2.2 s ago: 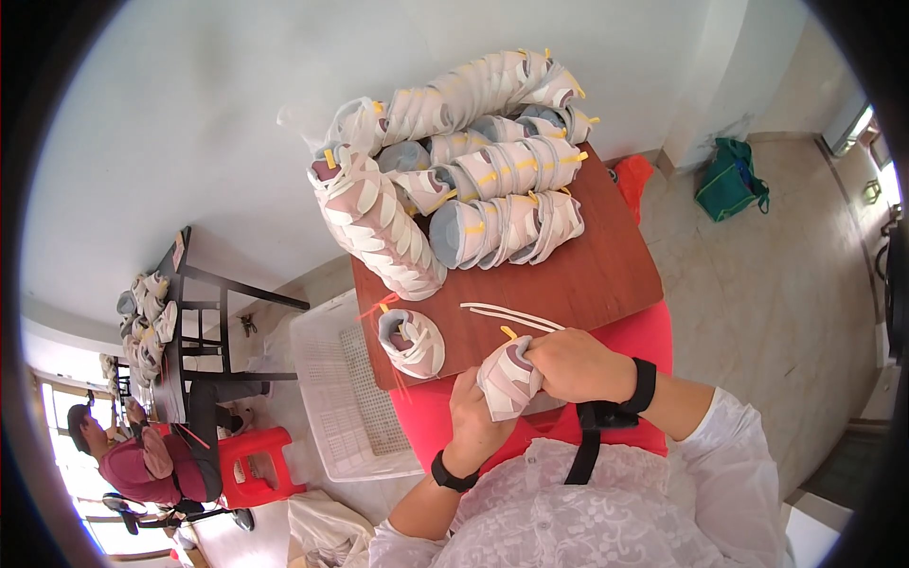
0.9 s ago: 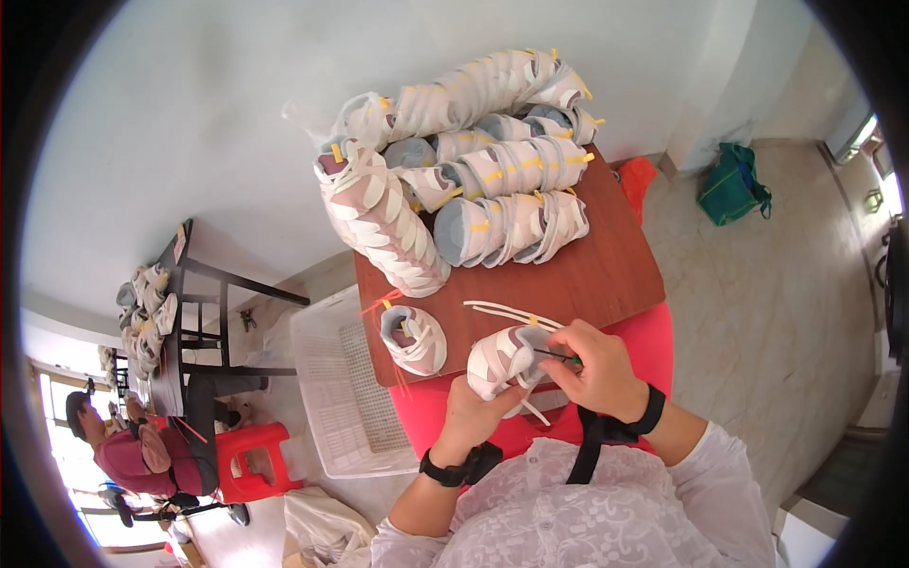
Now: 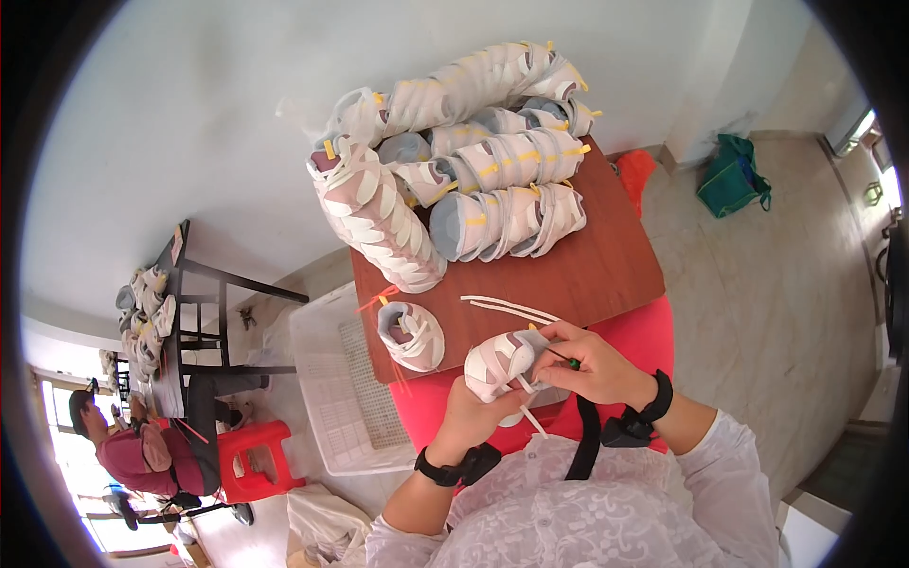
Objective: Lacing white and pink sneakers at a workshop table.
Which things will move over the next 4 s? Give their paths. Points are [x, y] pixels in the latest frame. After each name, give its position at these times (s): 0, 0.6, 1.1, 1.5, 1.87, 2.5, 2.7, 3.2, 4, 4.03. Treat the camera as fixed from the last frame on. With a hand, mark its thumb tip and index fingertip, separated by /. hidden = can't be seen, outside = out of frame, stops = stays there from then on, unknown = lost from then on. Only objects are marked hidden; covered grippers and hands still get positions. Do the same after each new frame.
white and pink sneaker upper: [504, 365] [502, 362] [496, 363] [502, 365] [505, 371] [505, 372] [505, 371] [489, 361] [478, 358] [478, 357]
green-handled lacing hook: [565, 359] [580, 347] [564, 370] [553, 367] [546, 369] [541, 371] [541, 370] [533, 362] [518, 379] [519, 379]
left hand: [525, 392]/[520, 361] [523, 398]/[506, 338] [515, 393]/[493, 337] [528, 397]/[510, 342] [531, 397]/[521, 347] [531, 396]/[522, 344] [528, 395]/[518, 344] [506, 378]/[494, 356] [494, 378]/[470, 349] [495, 378]/[470, 348]
right hand: [543, 380]/[537, 373] [550, 363]/[551, 341] [551, 379]/[555, 366] [536, 384]/[535, 377] [537, 378]/[532, 368] [533, 382]/[528, 372] [532, 382]/[527, 372] [545, 371]/[537, 359] [535, 392]/[537, 384] [535, 391]/[537, 384]

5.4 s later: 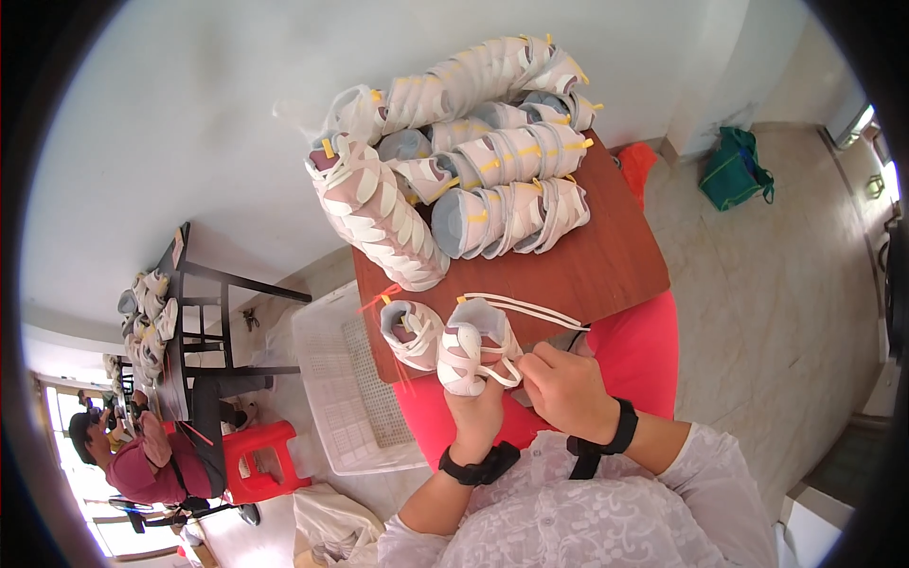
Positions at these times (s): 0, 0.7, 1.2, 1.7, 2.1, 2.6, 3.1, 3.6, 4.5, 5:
white and pink sneaker upper: [479, 349] [491, 362] [491, 373] [494, 377] [519, 375] [527, 364] [524, 361] [530, 368] [539, 384] [535, 379]
green-handled lacing hook: [517, 365] [534, 366] [533, 363] [543, 368] [556, 359] hidden hidden hidden [568, 366] [562, 381]
left hand: [504, 366]/[489, 349] [526, 390]/[512, 365] [529, 389]/[513, 366] [514, 386]/[491, 362] [532, 399]/[518, 366] [539, 397]/[524, 366] [530, 396]/[514, 355] [540, 401]/[531, 358] [546, 404]/[534, 364] [547, 406]/[535, 364]
right hand: [525, 376]/[530, 374] [535, 376]/[533, 362] [544, 369]/[534, 357] [527, 387]/[519, 363] [543, 391]/[535, 381] [538, 383]/[518, 358] [571, 363]/[564, 354] [568, 378]/[548, 373] [554, 394]/[555, 397] [546, 403]/[551, 387]

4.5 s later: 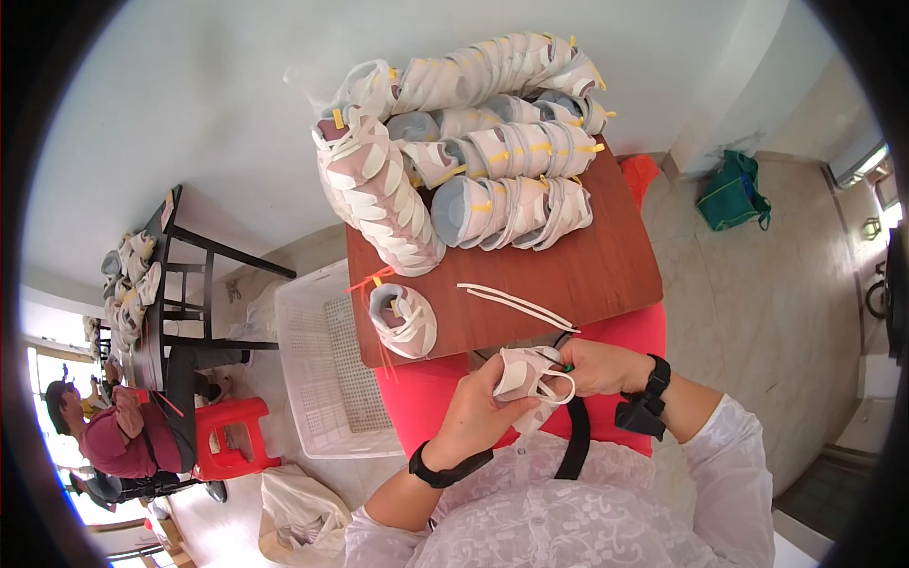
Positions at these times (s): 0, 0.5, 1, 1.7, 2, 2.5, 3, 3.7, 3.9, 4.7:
white and pink sneaker upper: [530, 381] [525, 375] [516, 368] [514, 373] [506, 378] [507, 359] stops
green-handled lacing hook: [560, 365] [552, 379] [548, 378] [549, 368] [542, 371] [558, 361] [580, 339] [560, 352] [559, 350] [562, 336]
left hand: [536, 401]/[527, 360] [536, 403]/[527, 360] [525, 403]/[521, 362] [529, 407]/[524, 373] [523, 406]/[518, 371] [519, 402]/[506, 362] [496, 374]/[497, 347] [496, 377]/[500, 356] [502, 381]/[503, 354] [512, 384]/[509, 361]
right hand: [543, 392]/[543, 395] [535, 400]/[539, 385] [531, 382]/[533, 371] [533, 372]/[530, 358] [534, 365]/[535, 358] [539, 386]/[544, 366] [552, 368]/[555, 336] [540, 375]/[541, 355] [547, 377]/[546, 356] [544, 348]/[545, 334]

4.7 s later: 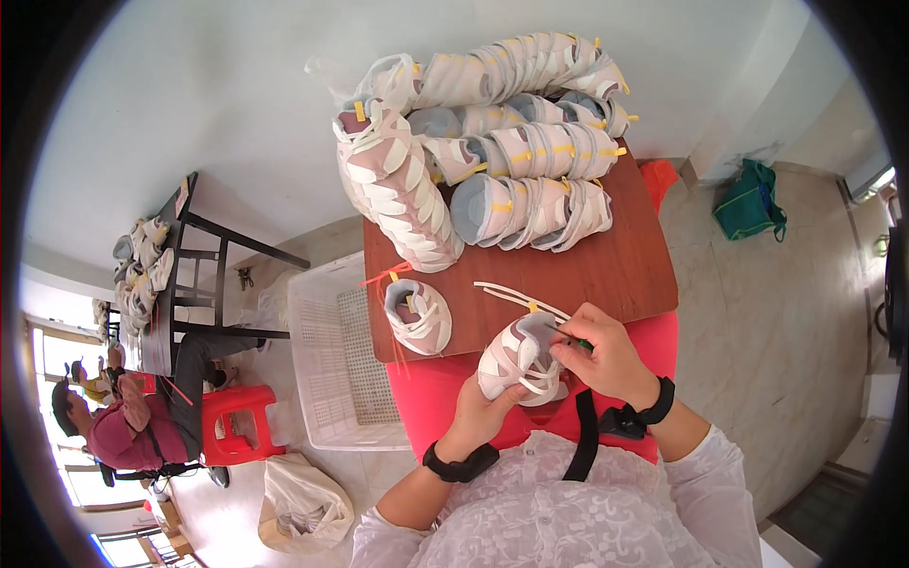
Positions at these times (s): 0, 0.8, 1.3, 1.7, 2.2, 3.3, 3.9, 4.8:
green-handled lacing hook: [577, 341] [565, 360] [557, 354] [560, 353] [557, 357] [547, 350] stops
left hand: [524, 386]/[522, 362] [529, 387]/[526, 360] [542, 394]/[536, 375] [547, 400]/[540, 376] [530, 385]/[520, 353] [498, 364]/[497, 345] [502, 364]/[502, 342] [535, 383]/[528, 360]
right hand: [558, 352]/[560, 337] [546, 378]/[546, 364] [542, 366]/[541, 356] [545, 354]/[551, 352] [546, 363]/[546, 355] [530, 357]/[529, 354] [529, 359]/[530, 354] [536, 356]/[544, 358]

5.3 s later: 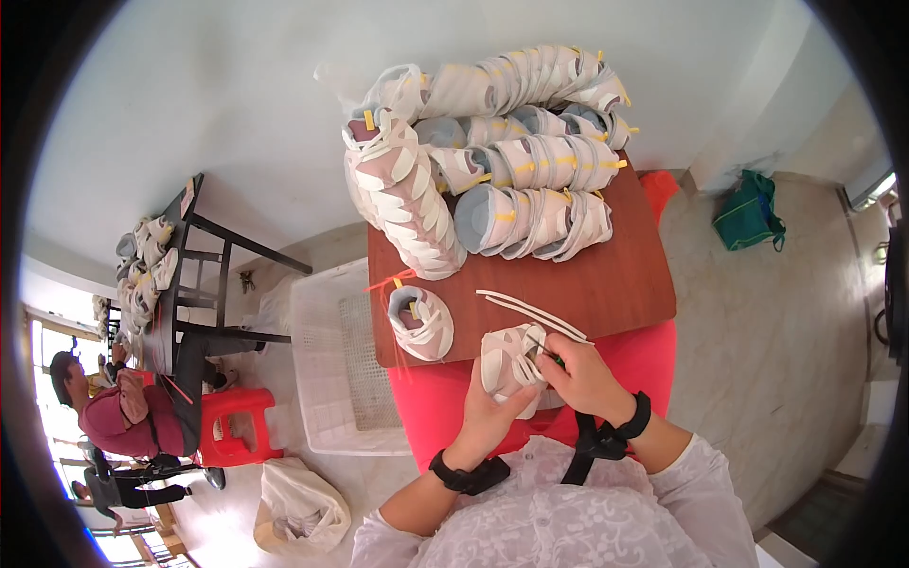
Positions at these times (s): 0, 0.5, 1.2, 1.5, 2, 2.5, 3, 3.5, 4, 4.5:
left hand: [530, 386]/[509, 350] [524, 388]/[508, 345] [505, 364]/[509, 346] [506, 362]/[508, 345] [502, 360]/[505, 345] [514, 367]/[512, 347] [520, 373]/[518, 356] [522, 377]/[520, 361] [524, 381]/[524, 365] [513, 372]/[514, 356]

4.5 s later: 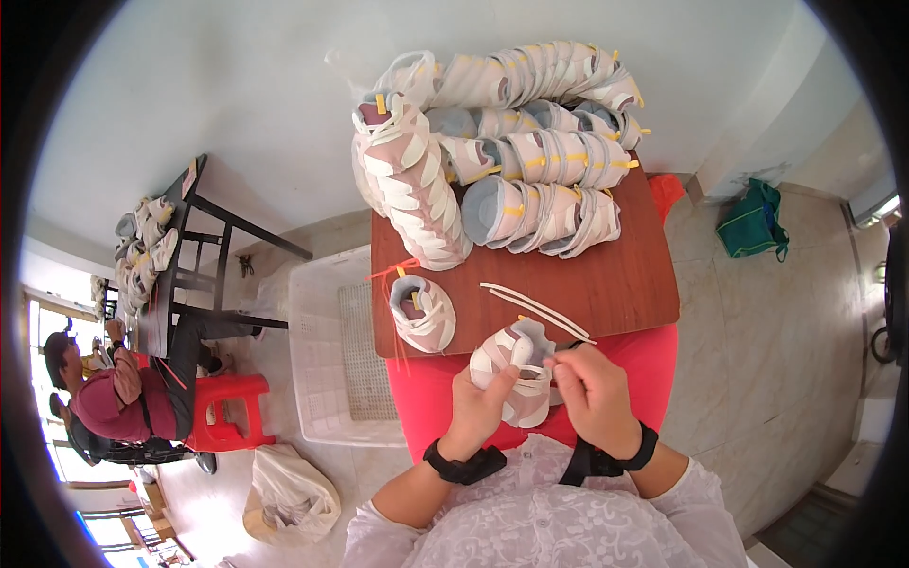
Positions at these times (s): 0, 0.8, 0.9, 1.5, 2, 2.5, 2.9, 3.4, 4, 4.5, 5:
white and pink sneaker upper: [513, 371] [515, 372] [515, 371] [512, 374] [504, 369] [506, 368] [506, 358] [511, 357] [500, 358] [527, 384] [529, 387]
green-handled lacing hook: [556, 366] [554, 370] [554, 369] [559, 371] [528, 374] [528, 374] [526, 375] [552, 369] [585, 361] [566, 363] [564, 362]
left hand: [513, 369]/[515, 353] [518, 377]/[519, 361] [518, 378]/[519, 361] [517, 380]/[516, 362] [505, 375]/[506, 358] [507, 375]/[508, 357] [511, 378]/[512, 359] [514, 378]/[517, 365] [494, 351]/[498, 337] [516, 371]/[525, 354] [521, 369]/[534, 360]
right hand: [553, 370]/[557, 356] [537, 373]/[545, 366] [538, 373]/[545, 366] [542, 371]/[554, 365] [535, 390]/[537, 386] [540, 389]/[542, 384] [531, 392]/[534, 388] [532, 385]/[536, 383] [565, 362]/[572, 348] [545, 373]/[540, 359] [551, 370]/[548, 361]

